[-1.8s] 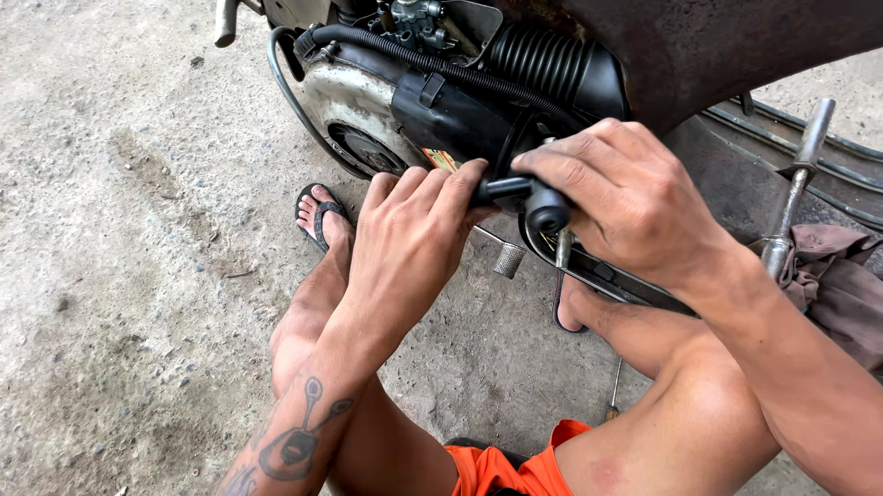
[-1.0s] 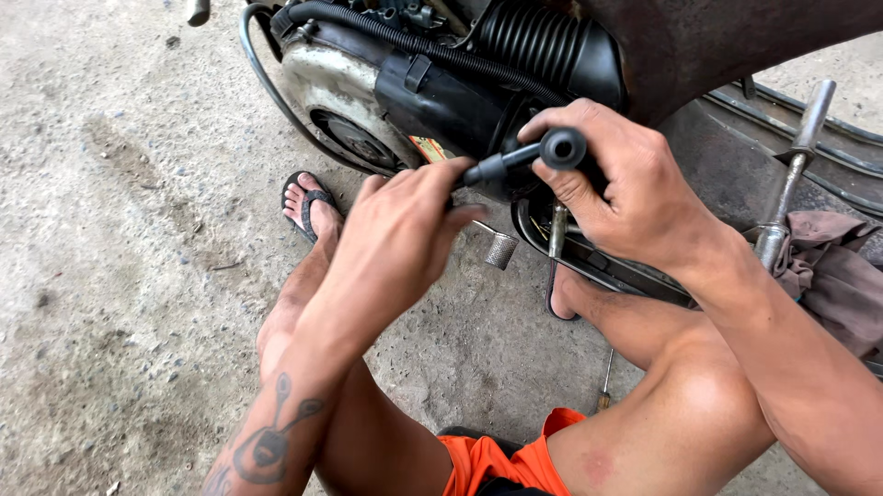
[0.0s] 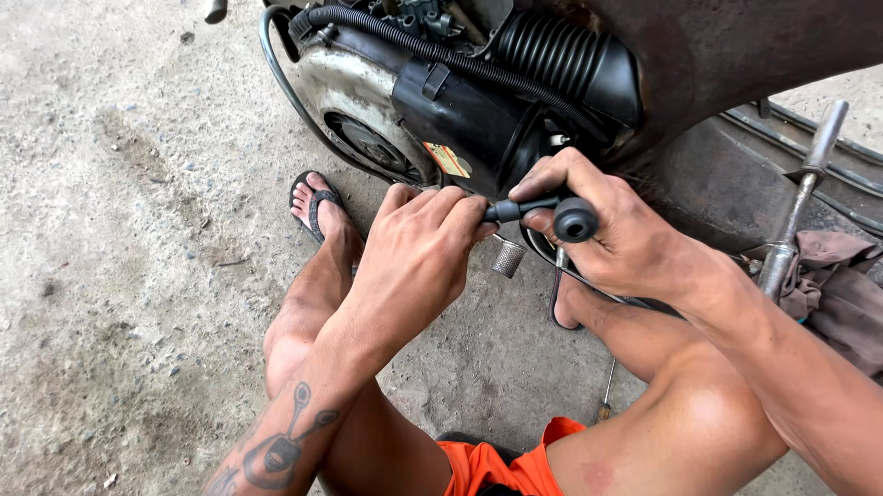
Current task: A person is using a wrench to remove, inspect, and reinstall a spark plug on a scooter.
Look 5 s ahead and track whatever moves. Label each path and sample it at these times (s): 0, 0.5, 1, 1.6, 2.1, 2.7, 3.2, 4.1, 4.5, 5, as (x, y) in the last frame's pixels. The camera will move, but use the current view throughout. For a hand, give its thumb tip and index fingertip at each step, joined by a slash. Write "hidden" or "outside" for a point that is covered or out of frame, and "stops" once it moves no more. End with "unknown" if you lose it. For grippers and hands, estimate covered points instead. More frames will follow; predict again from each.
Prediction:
black spark plug cap with ignition lead: (546, 209) (550, 215) (539, 200) (497, 209) (498, 235) (497, 222) (492, 190) (549, 182) (547, 190) (534, 213)
left hand: (485, 223)/(473, 225) (513, 227)/(508, 217) (462, 202)/(473, 197) (485, 230)/(457, 219) (472, 230)/(451, 225) (470, 199)/(455, 194) (456, 147)/(442, 158) (523, 206)/(522, 169) (520, 217)/(517, 188) (528, 227)/(513, 225)
right hand: (536, 214)/(523, 195) (539, 225)/(528, 182) (509, 205)/(519, 230) (488, 235)/(492, 147) (483, 248)/(499, 219) (473, 230)/(491, 205) (466, 187)/(477, 234) (570, 149)/(562, 219) (551, 130)/(556, 222) (567, 150)/(575, 225)

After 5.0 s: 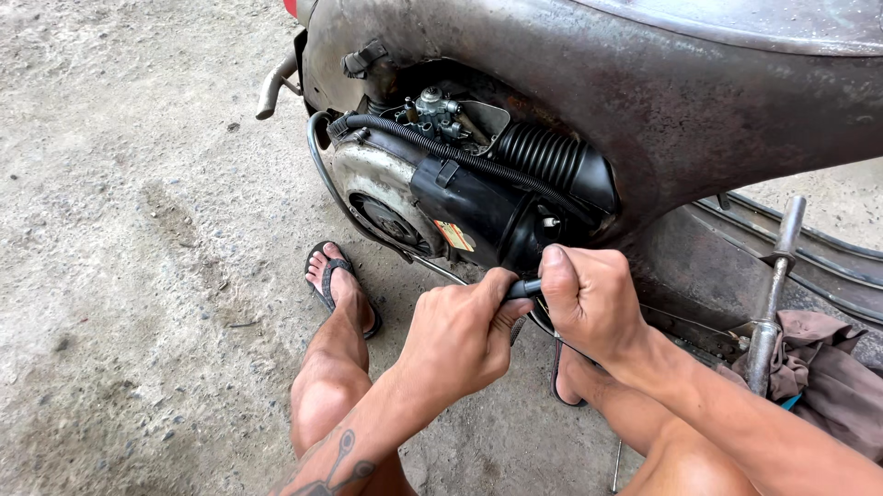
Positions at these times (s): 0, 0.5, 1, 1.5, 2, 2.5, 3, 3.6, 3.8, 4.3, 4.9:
black spark plug cap with ignition lead: (528, 288) (549, 244) (551, 269) (551, 272) (546, 294) (561, 240) (543, 265) (541, 274) (537, 281) (528, 302) (517, 248)
left hand: (523, 300)/(511, 297) (521, 263)/(521, 238) (529, 275)/(527, 244) (527, 289)/(529, 263) (539, 307)/(534, 302) (514, 258)/(513, 240) (516, 277)/(511, 247) (519, 297)/(514, 269) (503, 296)/(497, 277) (493, 308)/(486, 311) (499, 285)/(482, 262)
right hand: (553, 238)/(563, 300) (568, 201)/(563, 264) (544, 233)/(532, 280) (550, 230)/(550, 291) (573, 249)/(579, 307) (586, 180)/(580, 257) (548, 224)/(533, 285) (530, 286)/(536, 297) (524, 297)/(529, 308) (526, 301)/(549, 320) (525, 265)/(520, 268)

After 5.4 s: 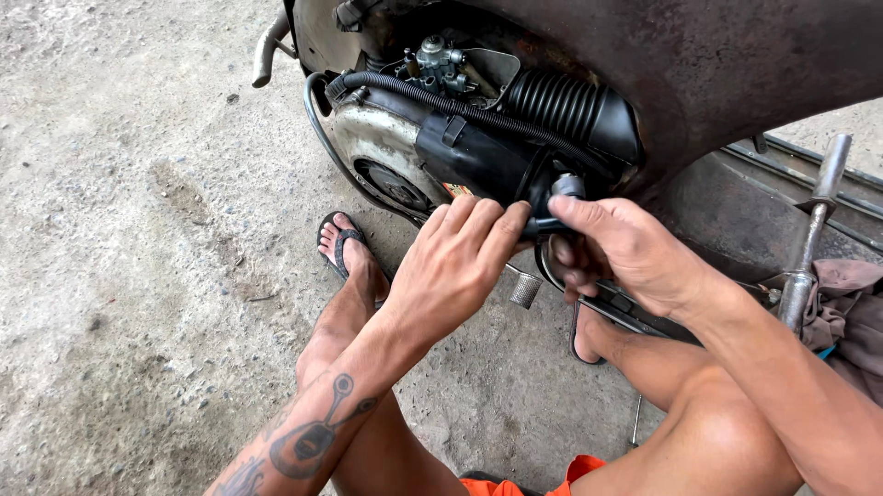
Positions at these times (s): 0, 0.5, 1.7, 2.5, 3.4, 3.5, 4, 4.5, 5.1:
black spark plug cap with ignition lead: (555, 218) (558, 215) (485, 180) (516, 215) (507, 228) (505, 227) (515, 233) (510, 222) (505, 252)
left hand: (521, 236)/(521, 204) (522, 249)/(522, 231) (528, 212)/(524, 204) (522, 238)/(511, 166) (495, 219)/(515, 214) (495, 218)/(513, 207) (501, 230)/(529, 204) (489, 205)/(502, 204) (479, 204)/(483, 251)
right hand: (556, 198)/(559, 257) (538, 217)/(570, 273) (534, 227)/(534, 254) (539, 229)/(538, 244) (519, 239)/(540, 233) (519, 238)/(533, 232) (528, 231)/(520, 266) (529, 238)/(531, 227) (533, 262)/(528, 232)

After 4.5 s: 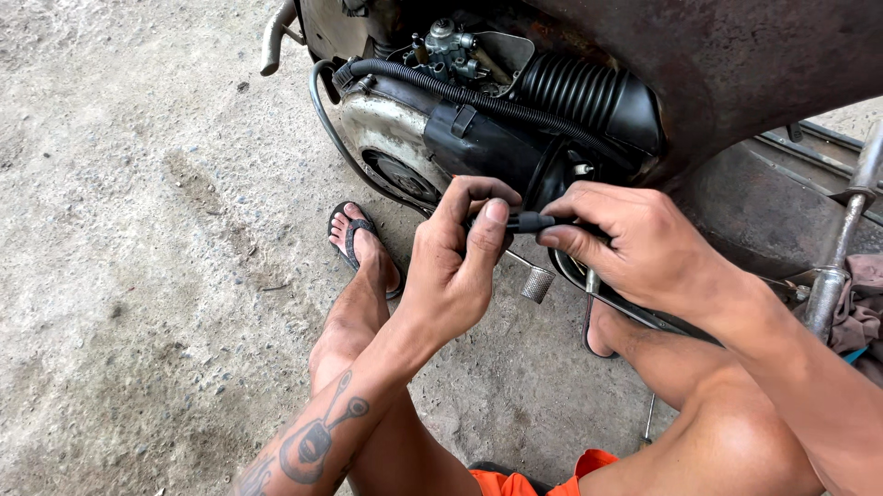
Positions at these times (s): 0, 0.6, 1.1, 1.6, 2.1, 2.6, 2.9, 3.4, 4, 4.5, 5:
black spark plug cap with ignition lead: (521, 222) (516, 254) (509, 285) (481, 236) (495, 232) (509, 241) (519, 248) (494, 264) (498, 271) (496, 172) (548, 210)
left hand: (499, 205)/(513, 203) (488, 205)/(493, 253) (489, 231)/(462, 283) (481, 224)/(467, 193) (495, 247)/(457, 185) (520, 265)/(502, 232) (534, 266)/(525, 230) (511, 246)/(477, 238) (464, 189)/(465, 240) (521, 182)/(518, 163) (564, 260)/(537, 247)
right hand: (543, 239)/(545, 225) (546, 266)/(541, 233) (525, 291)/(526, 322) (518, 253)/(513, 230) (565, 218)/(561, 190) (558, 217)/(538, 210) (557, 224)/(542, 213) (530, 242)/(520, 212) (502, 293)/(509, 273) (511, 206)/(517, 241) (549, 227)/(548, 158)

